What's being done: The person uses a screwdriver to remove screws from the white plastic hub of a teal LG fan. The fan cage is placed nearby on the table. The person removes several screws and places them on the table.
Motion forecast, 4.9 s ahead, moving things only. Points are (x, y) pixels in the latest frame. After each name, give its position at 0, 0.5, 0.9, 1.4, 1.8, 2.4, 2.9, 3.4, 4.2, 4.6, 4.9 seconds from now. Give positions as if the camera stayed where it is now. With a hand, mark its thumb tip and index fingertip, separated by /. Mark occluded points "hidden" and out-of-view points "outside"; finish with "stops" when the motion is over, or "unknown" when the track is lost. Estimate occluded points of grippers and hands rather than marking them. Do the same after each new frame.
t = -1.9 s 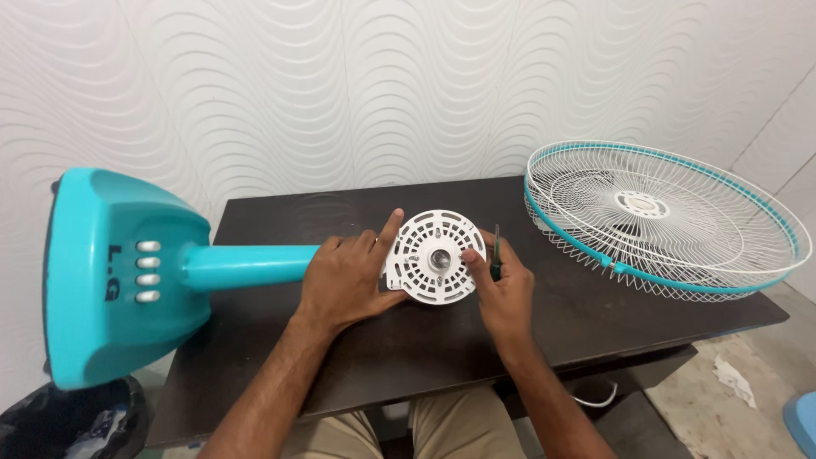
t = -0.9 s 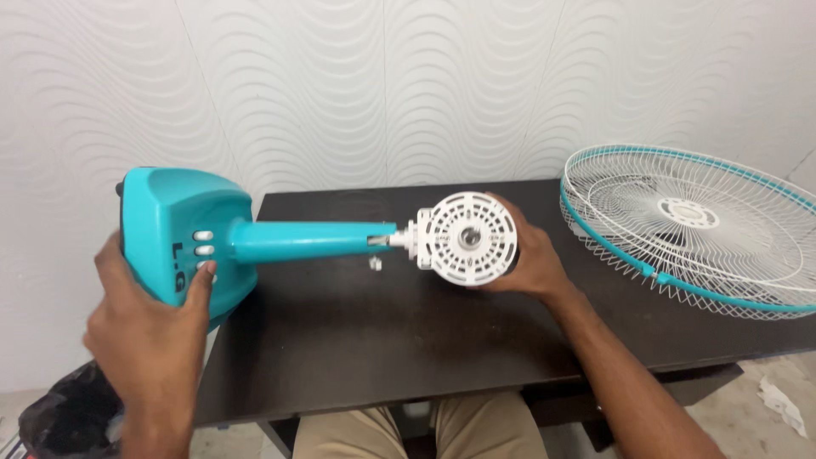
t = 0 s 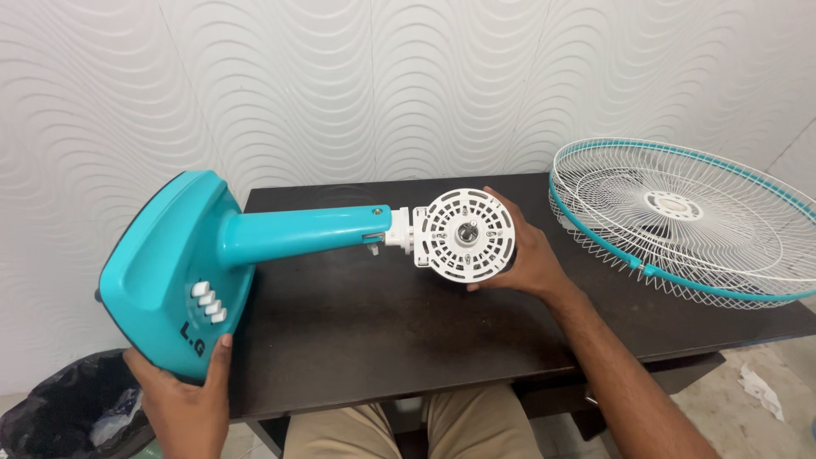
green screwdriver: hidden hidden hidden hidden hidden hidden hidden (508, 244) (519, 255) (524, 272) (510, 285)
left hand: (228, 339)/(151, 332) (232, 340)/(167, 337) (231, 336)/(168, 337) (386, 334)/(363, 311) (454, 285)/(417, 229) (452, 260)/(433, 233) (467, 272)/(459, 242) (462, 266)/(435, 221) (460, 258)/(435, 225) (439, 238)/(434, 228) (434, 233)/(435, 228)
right hand: (466, 292)/(486, 190) (469, 265)/(479, 190) (468, 277)/(479, 189) (468, 287)/(483, 191) (473, 275)/(496, 194) (470, 263)/(493, 193) (467, 267)/(489, 193) (468, 267)/(489, 204) (490, 271)/(523, 228) (515, 285)/(529, 248) (498, 285)/(505, 267)

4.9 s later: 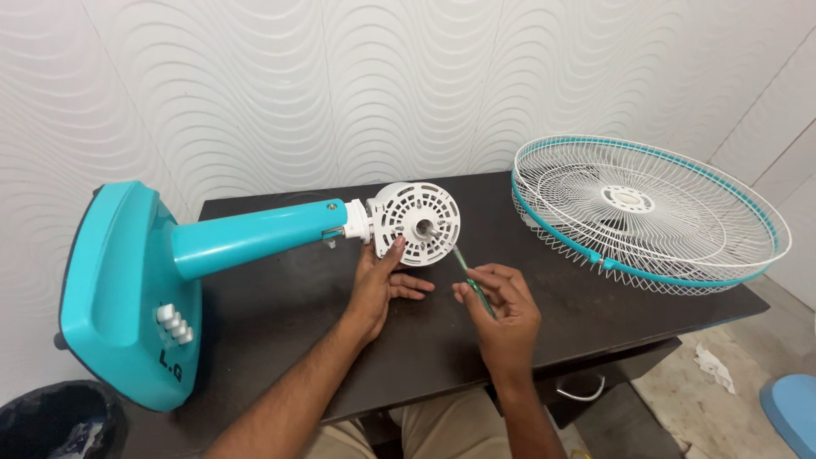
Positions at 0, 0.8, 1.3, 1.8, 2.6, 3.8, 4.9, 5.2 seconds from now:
green screwdriver: (474, 284) (473, 280) (460, 252) (462, 261) (458, 250) (452, 259) stops
left hand: (397, 238)/(398, 232) (400, 239)/(397, 230) (413, 250)/(399, 232) stops
right hand: (463, 285)/(469, 267) (488, 287)/(488, 278) (478, 251)/(486, 229) (491, 263)/(509, 240) (484, 260)/(492, 243) (466, 267)/(479, 261) stops

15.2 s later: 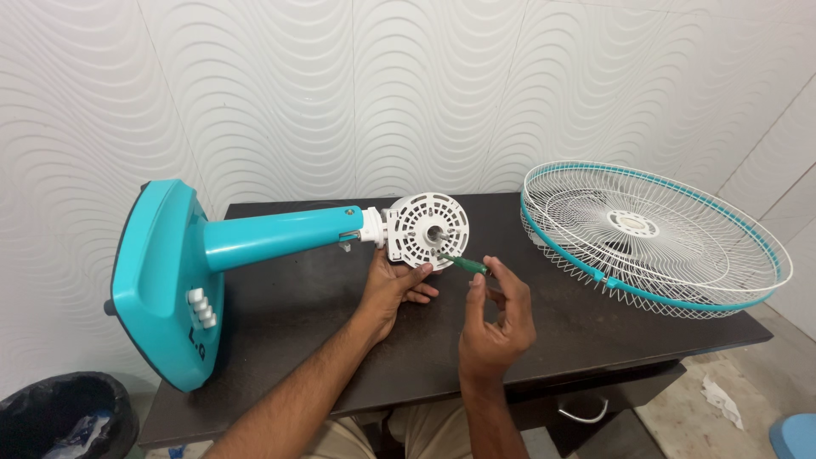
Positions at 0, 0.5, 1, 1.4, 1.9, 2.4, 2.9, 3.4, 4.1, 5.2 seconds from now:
green screwdriver: (465, 264) (464, 264) (464, 263) (463, 261) (460, 260) (474, 294) (430, 314) (417, 320) stops
right hand: (479, 277)/(490, 262) (478, 277)/(488, 264) (474, 280)/(482, 267) (481, 277)/(486, 264) (481, 277)/(485, 264) (508, 271)/(509, 261) (456, 295)/(460, 292) (432, 257)/(446, 258) (429, 255)/(440, 246) (427, 256)/(438, 247)

